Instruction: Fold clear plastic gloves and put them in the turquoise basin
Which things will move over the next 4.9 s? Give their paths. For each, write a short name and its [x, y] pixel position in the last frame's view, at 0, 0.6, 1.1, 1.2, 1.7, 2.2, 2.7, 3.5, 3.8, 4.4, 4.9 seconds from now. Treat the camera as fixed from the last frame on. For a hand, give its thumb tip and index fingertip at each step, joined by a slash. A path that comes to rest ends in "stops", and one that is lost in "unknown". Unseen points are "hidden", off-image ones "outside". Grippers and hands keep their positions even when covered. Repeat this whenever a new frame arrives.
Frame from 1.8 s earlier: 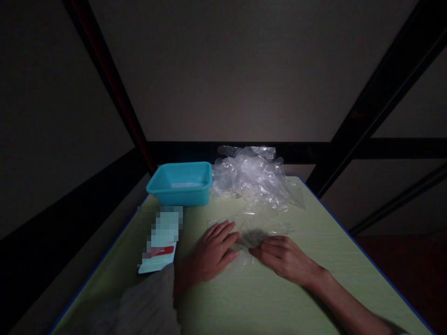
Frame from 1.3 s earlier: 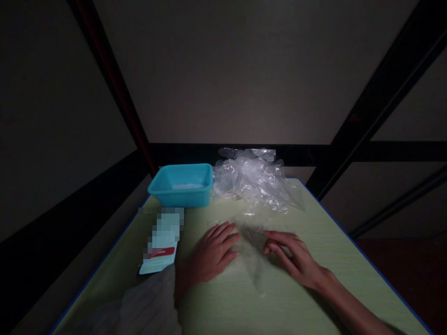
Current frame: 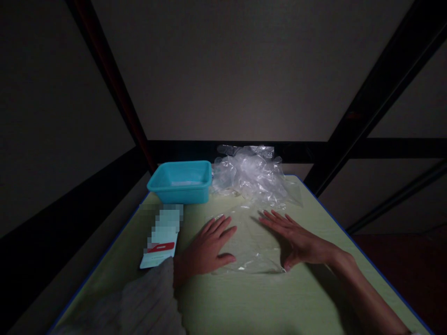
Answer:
clear plastic glove: [248, 242] [249, 240] [248, 240] [248, 241] [251, 242] [254, 252] [249, 250] [244, 247] [244, 249] [250, 218] [257, 249]
left hand: [232, 260]/[237, 230] [241, 259]/[250, 238] [241, 263]/[248, 235] [243, 264]/[247, 235] [245, 263]/[247, 236] [247, 289]/[250, 251] [237, 250]/[240, 226] [212, 231]/[216, 224] [212, 226]/[214, 228] [219, 226]/[221, 229] [216, 256]/[219, 265]
right hand: [279, 270]/[257, 219] [232, 272]/[223, 235] [232, 274]/[234, 234] [233, 274]/[236, 233] [252, 267]/[255, 233] [272, 229]/[266, 214] [242, 244]/[236, 224] [257, 227]/[254, 214] [264, 227]/[255, 217] [286, 219]/[278, 220] [277, 246]/[271, 237]

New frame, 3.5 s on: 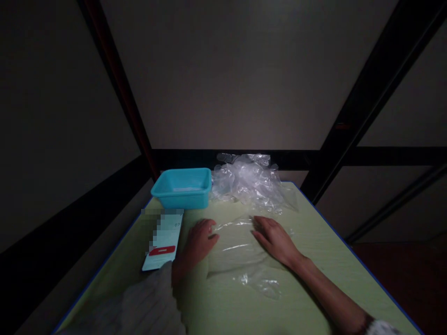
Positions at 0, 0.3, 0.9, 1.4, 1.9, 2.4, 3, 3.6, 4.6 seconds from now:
clear plastic glove: [242, 251] [242, 252] [247, 221] [254, 252] [262, 271] [258, 286] [261, 294] [251, 281] [248, 249]
left hand: [212, 235]/[216, 228] [212, 230]/[213, 232] [218, 229]/[219, 232] [215, 259]/[217, 267] [229, 274]/[238, 257] [227, 246]/[231, 236] [227, 260]/[240, 253] [222, 248]/[232, 244] [231, 254]/[234, 234]
right hand: [254, 231]/[252, 219] [261, 231]/[253, 222] [280, 222]/[273, 224] [272, 248]/[267, 240] [255, 245]/[244, 230] [252, 250]/[242, 233] [255, 243]/[245, 240] [257, 240]/[255, 230] [271, 223]/[269, 212]

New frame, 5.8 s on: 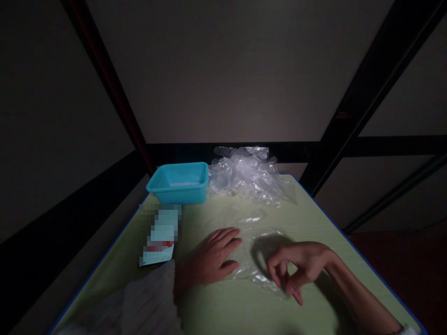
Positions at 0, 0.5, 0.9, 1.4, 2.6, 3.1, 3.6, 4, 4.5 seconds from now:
clear plastic glove: [246, 248] [245, 249] [244, 248] [245, 250] [245, 249] [245, 250] [254, 265] stops
left hand: [235, 265]/[244, 244] [237, 258]/[242, 230] [241, 265]/[239, 231] [241, 264]/[239, 231] [241, 264]/[239, 232] [241, 268]/[239, 232] [246, 288]/[244, 241] [247, 291]/[248, 242] [248, 292]/[247, 244]
right hand: [283, 299]/[283, 295] [236, 247]/[230, 222] [235, 248]/[236, 222] [249, 233]/[253, 214] [259, 298]/[237, 238] [288, 316]/[243, 244] [255, 248]/[242, 224] [244, 240]/[238, 221] [252, 234]/[247, 212]

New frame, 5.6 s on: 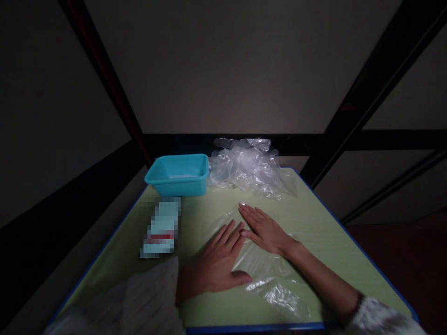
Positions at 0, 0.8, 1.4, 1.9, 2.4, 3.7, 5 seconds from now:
clear plastic glove: [254, 256] [253, 255] [252, 254] [252, 253] [252, 254] [252, 255] [247, 239]
left hand: [249, 284]/[247, 237] [240, 253]/[234, 221] [236, 244]/[232, 218] [227, 231]/[229, 229] [226, 231]/[227, 228] [223, 233]/[225, 216] [216, 225]/[217, 204]
right hand: [239, 234]/[238, 211] [239, 233]/[237, 210] [247, 217]/[244, 203] [246, 219]/[243, 207] [252, 214]/[243, 202] [246, 237]/[240, 223] [263, 214]/[253, 203]

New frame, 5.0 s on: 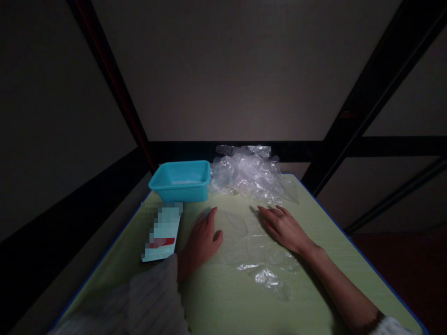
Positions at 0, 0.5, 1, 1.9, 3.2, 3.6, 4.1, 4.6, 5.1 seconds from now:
left hand: [216, 231]/[218, 210] [231, 257]/[242, 258] [234, 271]/[245, 275] [235, 271]/[243, 275] [236, 271]/[245, 275] [232, 261]/[242, 263] [229, 256]/[238, 256] [236, 277]/[249, 273] [240, 285]/[251, 276]
right hand: [264, 221]/[254, 210] [258, 241]/[259, 247] [294, 309]/[293, 305] [286, 272]/[283, 280] [260, 267]/[254, 244] [273, 231]/[264, 227] [280, 228]/[265, 217] [276, 225]/[264, 218] [274, 225]/[260, 210]

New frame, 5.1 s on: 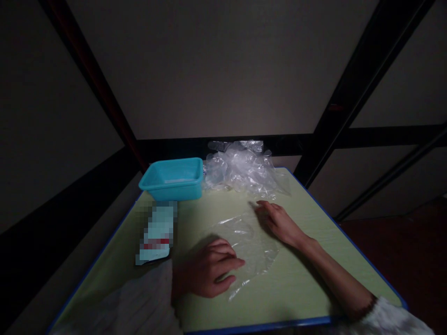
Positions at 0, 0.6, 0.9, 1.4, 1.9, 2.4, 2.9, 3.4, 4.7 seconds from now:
clear plastic glove: [244, 244] [246, 247] [248, 251] [254, 255] [250, 256] [248, 256] [247, 254] stops
left hand: [236, 278]/[246, 268] [237, 282]/[247, 278] [244, 302]/[257, 289] [244, 307]/[260, 288] [243, 305]/[255, 290] [244, 305]/[256, 289] [232, 273]/[244, 267] [214, 246]/[225, 243] [214, 242]/[223, 239]
right hand: [268, 218]/[254, 204] [269, 215]/[256, 201] [263, 218]/[249, 205] [263, 219]/[248, 202] [257, 223]/[241, 209] [257, 223]/[242, 205] [254, 226]/[238, 216] [260, 236]/[238, 236] [258, 226]/[246, 226]

